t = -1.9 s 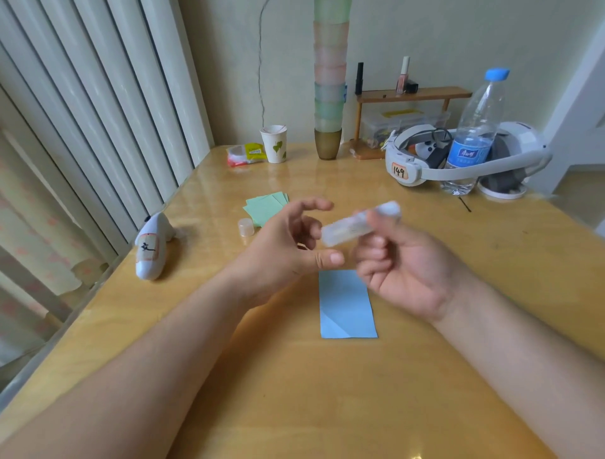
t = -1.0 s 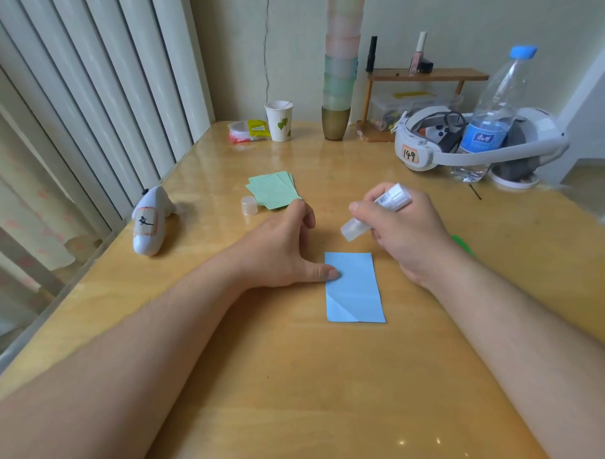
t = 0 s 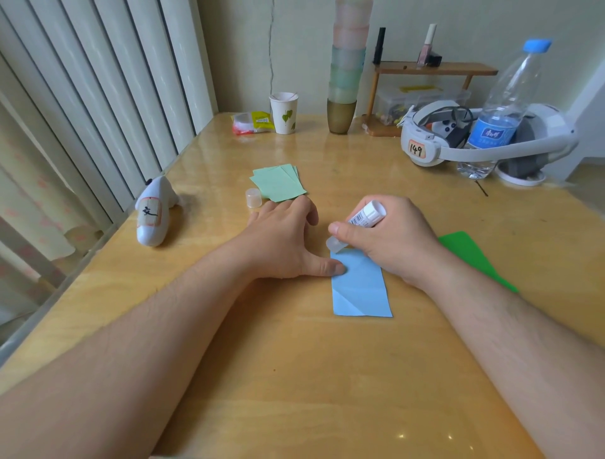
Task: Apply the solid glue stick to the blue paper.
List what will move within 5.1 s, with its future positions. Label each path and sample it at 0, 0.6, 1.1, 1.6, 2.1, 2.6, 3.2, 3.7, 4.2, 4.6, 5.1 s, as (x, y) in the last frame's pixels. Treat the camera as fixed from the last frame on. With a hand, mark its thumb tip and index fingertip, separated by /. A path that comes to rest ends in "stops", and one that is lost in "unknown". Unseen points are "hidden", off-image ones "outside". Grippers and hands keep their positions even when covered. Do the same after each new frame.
white glue stick: (356, 226) (388, 227) (384, 211) (361, 229) (390, 227) (355, 229) (392, 232) (379, 223) (358, 235) (393, 234) (376, 227)
left hand: (344, 267)/(314, 224) (345, 267)/(314, 228) (344, 266)/(315, 229) (344, 268)/(314, 230) (341, 274)/(317, 232) (341, 275)/(318, 232) (341, 277)/(320, 234) stops
right hand: (328, 225)/(353, 231) (362, 230)/(383, 232) (362, 210)/(377, 214) (338, 235)/(355, 234) (369, 233)/(384, 230) (330, 232)/(348, 235) (366, 242)/(382, 238) (353, 222)/(370, 228) (331, 241)/(350, 240) (367, 238)/(384, 238) (349, 223)/(369, 230)

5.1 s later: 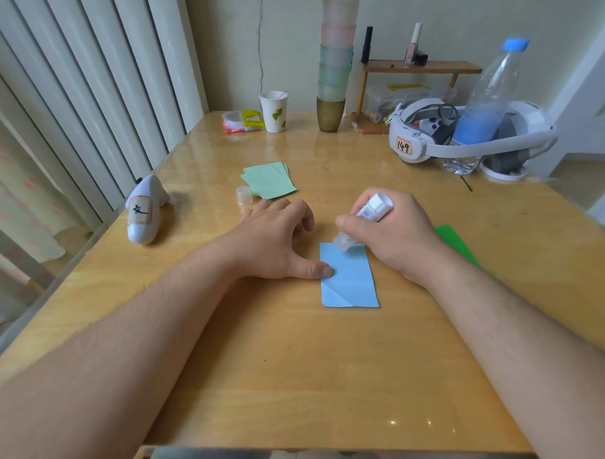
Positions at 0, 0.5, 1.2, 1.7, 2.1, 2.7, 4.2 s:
white glue stick: (363, 221) (343, 232) (380, 231) (347, 232) (345, 237) (379, 239) (380, 242)
right hand: (337, 218)/(356, 224) (316, 234)/(340, 236) (356, 236)/(377, 234) (321, 234)/(344, 236) (320, 244)/(341, 241) (358, 244)/(375, 243) (356, 246)/(378, 248)

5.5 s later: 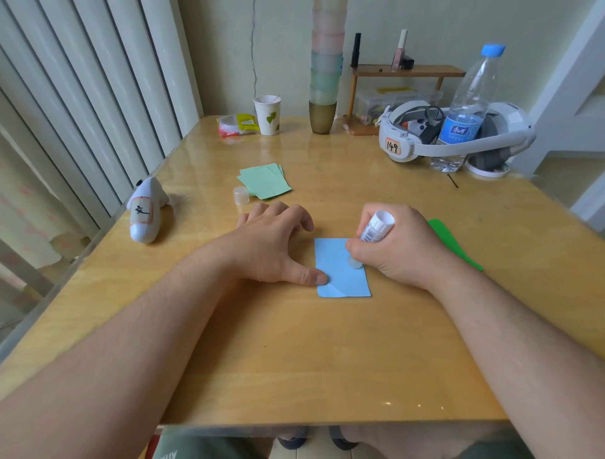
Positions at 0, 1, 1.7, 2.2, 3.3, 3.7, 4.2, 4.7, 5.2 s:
white glue stick: (372, 238) (340, 241) (366, 239) (370, 222) (365, 243) (376, 241) (346, 246) (356, 248) (377, 246)
left hand: (328, 279)/(312, 233) (327, 283)/(317, 231) (328, 281)/(316, 231) (327, 280)/(317, 229) (326, 286)/(319, 230) (326, 285)/(318, 230) (308, 250)/(309, 221) (316, 259)/(312, 223) (319, 265)/(314, 225)
right hand: (349, 244)/(365, 241) (314, 244)/(343, 243) (347, 244)/(371, 238) (336, 218)/(351, 225) (344, 240)/(368, 247) (358, 237)/(378, 243) (325, 242)/(339, 250) (334, 249)/(355, 255) (357, 244)/(379, 248)

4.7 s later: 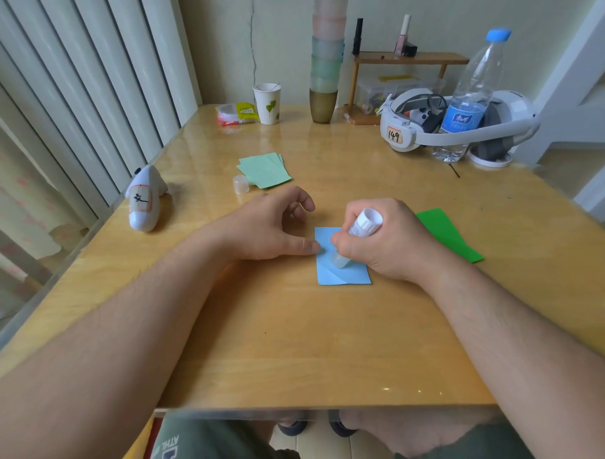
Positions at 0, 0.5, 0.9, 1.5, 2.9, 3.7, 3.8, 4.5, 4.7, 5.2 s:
white glue stick: (356, 237) (378, 234) (350, 239) (363, 241) (366, 244) (361, 239) (351, 244) (377, 243) (377, 242) (352, 245)
right hand: (335, 238)/(356, 243) (357, 233)/(380, 237) (327, 236)/(345, 241) (337, 243)/(360, 245) (341, 246)/(363, 248) (338, 237)/(348, 243) (327, 242)/(336, 248) (355, 245)/(373, 245) (356, 244)/(376, 244) (327, 243)/(342, 249)

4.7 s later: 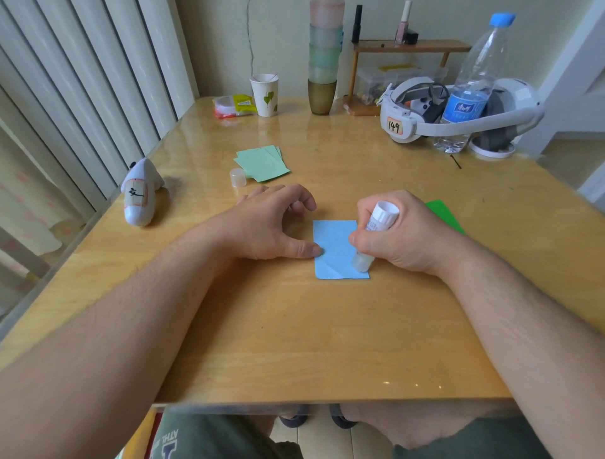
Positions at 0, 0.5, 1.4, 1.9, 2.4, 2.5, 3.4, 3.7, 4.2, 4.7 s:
white glue stick: (375, 235) (349, 238) (374, 239) (354, 239) (368, 242) (376, 240) (333, 208) (324, 214) (318, 199) (329, 207)
left hand: (321, 250)/(313, 211) (319, 252)/(314, 212) (320, 253)/(315, 213) (320, 252)/(315, 212) (320, 257)/(315, 212) (320, 257)/(316, 213) (319, 258)/(305, 199) stops
right hand: (354, 237)/(375, 237) (324, 236)/(340, 242) (355, 243)/(375, 240) (329, 239)/(345, 245) (345, 246)/(363, 247) (355, 245)/(371, 245) (314, 207)/(331, 206) (308, 214)/(327, 208) (303, 197)/(325, 194) (311, 206)/(334, 202)

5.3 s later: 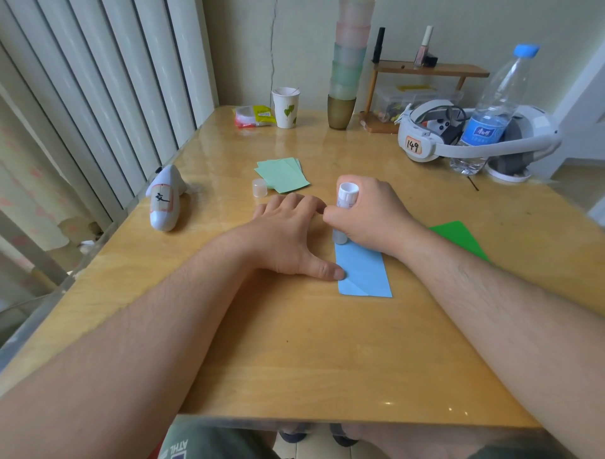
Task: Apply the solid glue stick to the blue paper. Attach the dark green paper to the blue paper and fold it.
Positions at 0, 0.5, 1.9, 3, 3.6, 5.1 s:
white glue stick: (344, 212) (348, 215) (358, 238) (360, 259) (346, 173) (291, 193)
left hand: (343, 273)/(326, 211) (318, 242)/(321, 207) (334, 239)/(323, 213) (324, 224)/(321, 213) (328, 178)/(335, 171) (300, 195)/(286, 201)
right hand: (329, 209)/(354, 207) (334, 210)/(358, 211) (339, 235)/(366, 234) (338, 260)/(368, 260) (342, 169)/(355, 173) (374, 205)/(377, 217)

